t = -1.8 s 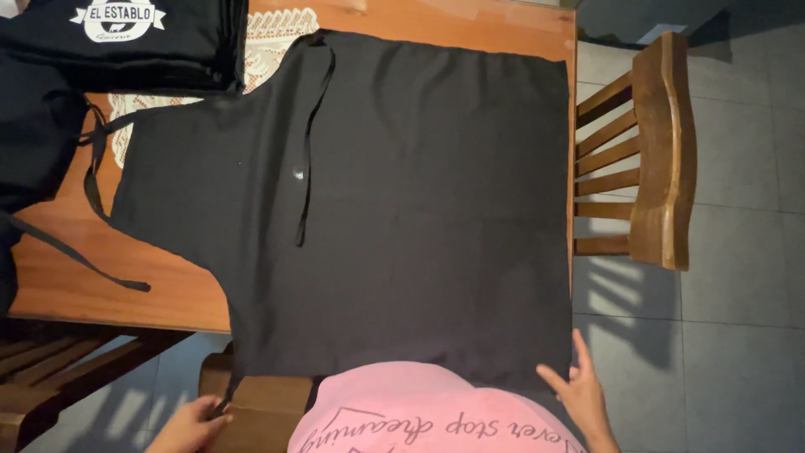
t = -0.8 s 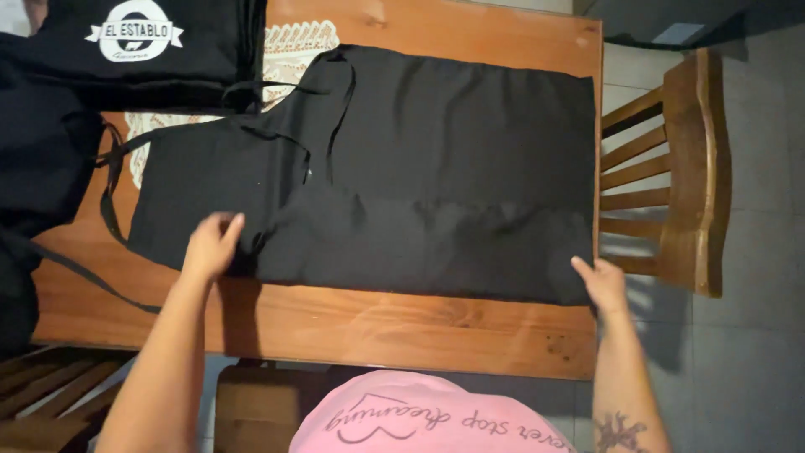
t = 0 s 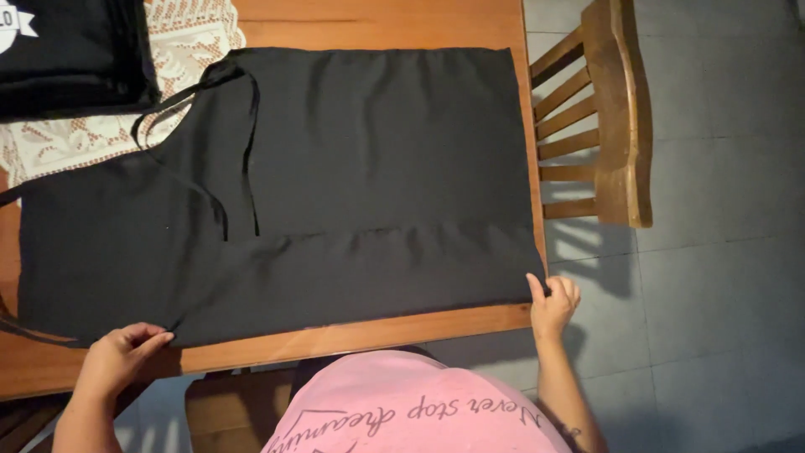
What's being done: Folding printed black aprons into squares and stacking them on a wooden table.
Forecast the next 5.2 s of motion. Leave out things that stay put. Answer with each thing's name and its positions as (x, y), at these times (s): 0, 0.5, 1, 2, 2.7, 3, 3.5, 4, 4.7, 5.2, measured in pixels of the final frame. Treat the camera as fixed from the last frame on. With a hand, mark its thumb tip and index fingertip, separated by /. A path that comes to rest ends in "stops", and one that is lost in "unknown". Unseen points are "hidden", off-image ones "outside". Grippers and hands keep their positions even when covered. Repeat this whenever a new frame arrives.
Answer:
black apron with white logo: (302, 201) (311, 206) (311, 207) (314, 203) (326, 196) (320, 196) (310, 196) (327, 183) (323, 187) (284, 225)
left hand: (168, 336)/(164, 343) (146, 271)/(125, 252) (194, 167)/(149, 163) (279, 207)/(258, 185) (226, 83)/(220, 61) (221, 69)/(225, 62) (220, 64)/(226, 58) (216, 70)/(219, 54) (223, 62)/(224, 59) (197, 173)/(200, 165)
right hand: (529, 276)/(544, 286) (501, 269)/(514, 247) (479, 268)/(493, 240) (436, 258)/(430, 278) (473, 74)/(477, 56) (414, 71)/(417, 55) (280, 157)/(278, 150) (417, 69)/(425, 62) (427, 79)/(439, 69) (477, 157)/(472, 150)

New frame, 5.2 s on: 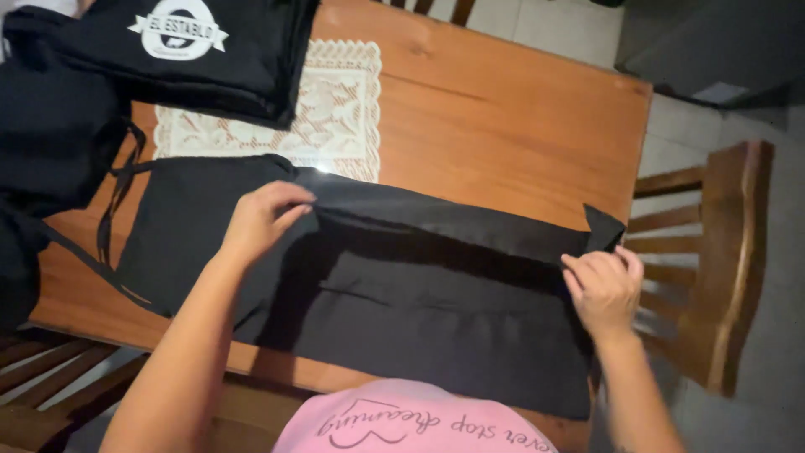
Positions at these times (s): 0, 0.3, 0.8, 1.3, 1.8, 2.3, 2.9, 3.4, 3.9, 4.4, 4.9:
black apron with white logo: (365, 277) (363, 280) (358, 277) (347, 275) (312, 269) (296, 256) (293, 258) (275, 263) (265, 257) (268, 249) (301, 262)
left hand: (309, 210)/(313, 203) (313, 266)/(316, 260) (309, 279)/(321, 267) (438, 326)/(445, 290) (407, 298)/(415, 276) (395, 286)/(392, 279) (392, 308)/(382, 300) (352, 318)/(362, 307) (280, 303)/(287, 291) (272, 314)/(255, 290) (385, 366)/(385, 326)
right hand: (566, 268)/(564, 261) (552, 313)/(554, 313) (566, 340)/(565, 321) (569, 328)/(587, 341) (437, 301)/(461, 262) (420, 302)/(444, 287) (409, 229)/(388, 224) (397, 224)/(386, 224) (311, 193)/(303, 201) (418, 247)/(448, 233) (444, 288)/(454, 299)

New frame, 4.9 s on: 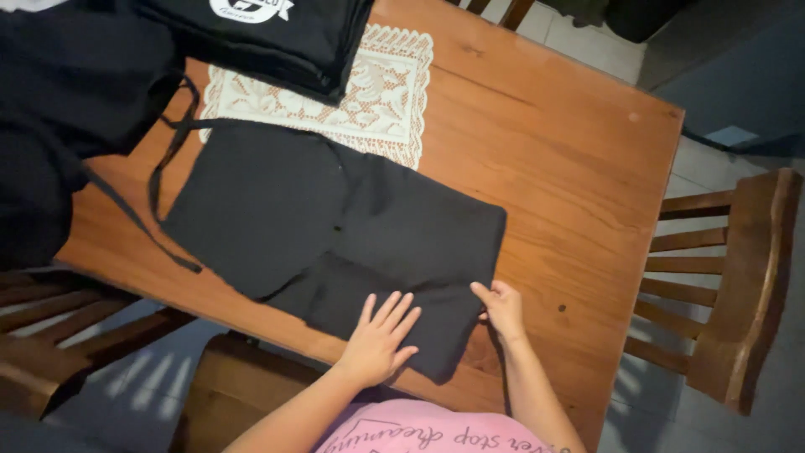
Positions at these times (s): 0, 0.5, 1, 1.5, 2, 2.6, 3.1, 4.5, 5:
black apron with white logo: (340, 239) (368, 252) (336, 232) (332, 227) (338, 245) (423, 247) (433, 265) (443, 265) (447, 264)
left hand: (416, 350)/(420, 311) (221, 214)/(190, 195) (217, 157)/(222, 145) (187, 210)/(171, 204) (191, 236)/(179, 210) (401, 332)/(421, 316) (470, 360)/(490, 333) (413, 210)/(406, 190) (427, 192)/(425, 178)
right hand: (474, 283)/(483, 295) (505, 282)/(519, 272) (354, 203)/(353, 196) (249, 125)/(255, 122) (248, 139)/(240, 134) (481, 190)/(475, 191) (521, 237)/(510, 237) (506, 261)/(521, 261) (519, 262)/(530, 262)

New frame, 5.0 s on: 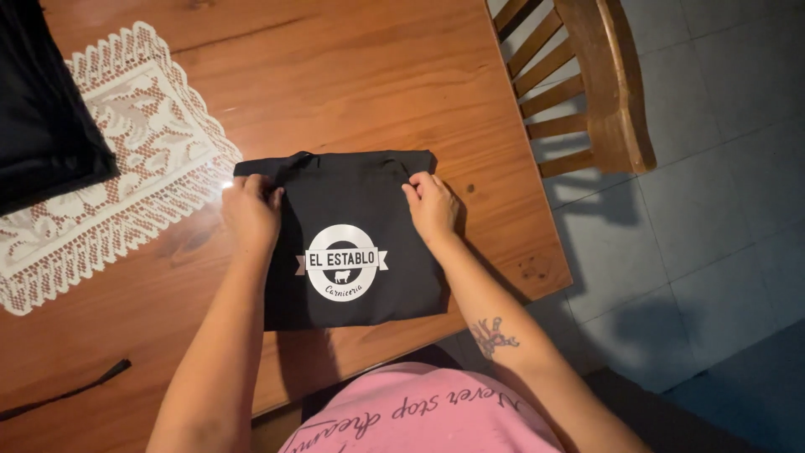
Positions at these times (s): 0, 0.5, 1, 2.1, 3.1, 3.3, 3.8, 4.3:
black apron with white logo: (348, 239) (353, 245) (55, 199) outside stops
black apron with white logo: outside outside outside outside outside outside (213, 322) (213, 322)
left hand: (277, 192)/(262, 182) (280, 234)/(263, 229) outside outside unknown
right hand: (406, 189)/(415, 181) (408, 236)/(420, 227) (135, 117)/(125, 111) (115, 227)/(112, 220) (178, 316)/(175, 306) (230, 310)/(222, 317) (395, 197)/(412, 169) (399, 235)/(413, 225)

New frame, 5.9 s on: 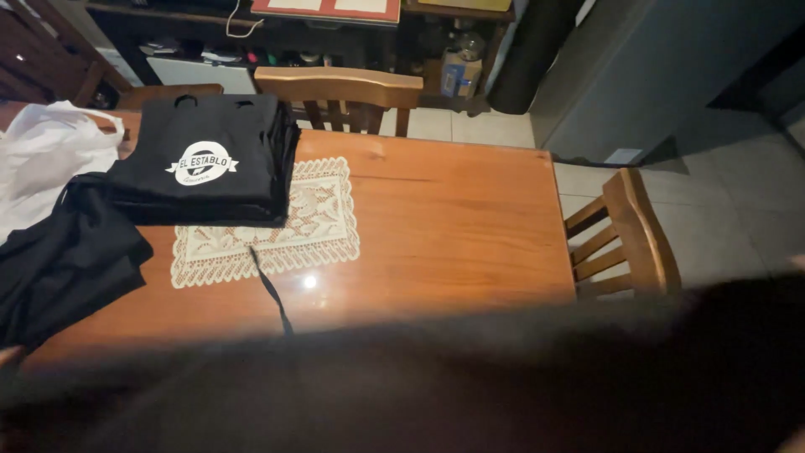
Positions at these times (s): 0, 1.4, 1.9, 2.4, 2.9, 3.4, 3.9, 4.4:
black apron with white logo: (415, 390) (412, 278) (411, 275) (421, 288) (416, 254) (410, 255) (405, 275) (397, 295)
left hand: (62, 346)/(76, 311) (216, 387)/(225, 384) outside outside (280, 165)/(279, 166) (291, 330)/(283, 316) (256, 377)/(255, 360) (308, 321)/(301, 322)

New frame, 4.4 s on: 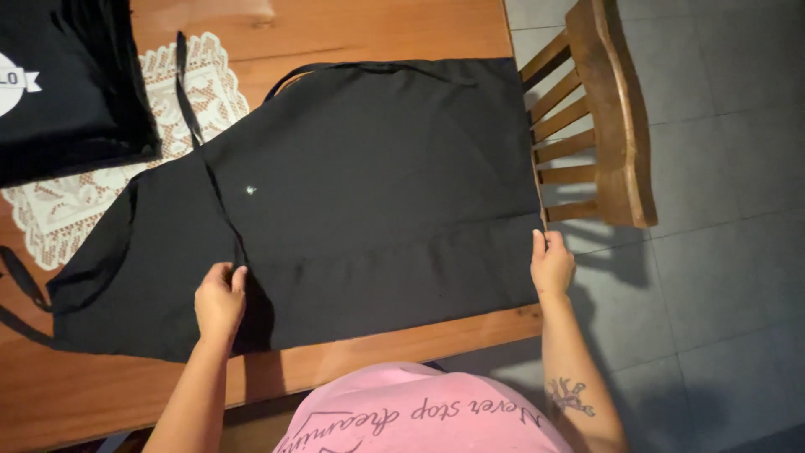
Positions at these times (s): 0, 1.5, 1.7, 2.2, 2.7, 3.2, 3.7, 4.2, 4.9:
black apron with white logo: (340, 214) (330, 216) (325, 214) (327, 222) (342, 216) (327, 211) (339, 201) (350, 201) (354, 194)
left hand: (242, 269)/(235, 270) (281, 280)/(266, 252) (279, 278)/(251, 246) (278, 277)/(241, 245) (278, 278)/(243, 245) (247, 225)/(224, 201) (299, 112)/(292, 82) (291, 110)/(267, 84) (280, 96)/(278, 98)
right hand: (537, 231)/(544, 236) (216, 209)/(234, 183) (197, 211)/(214, 208) (267, 151)/(265, 130) (441, 225)/(451, 217) (407, 89)/(410, 77) (382, 88)/(386, 91) (446, 73)/(449, 56) (463, 70)/(466, 59)

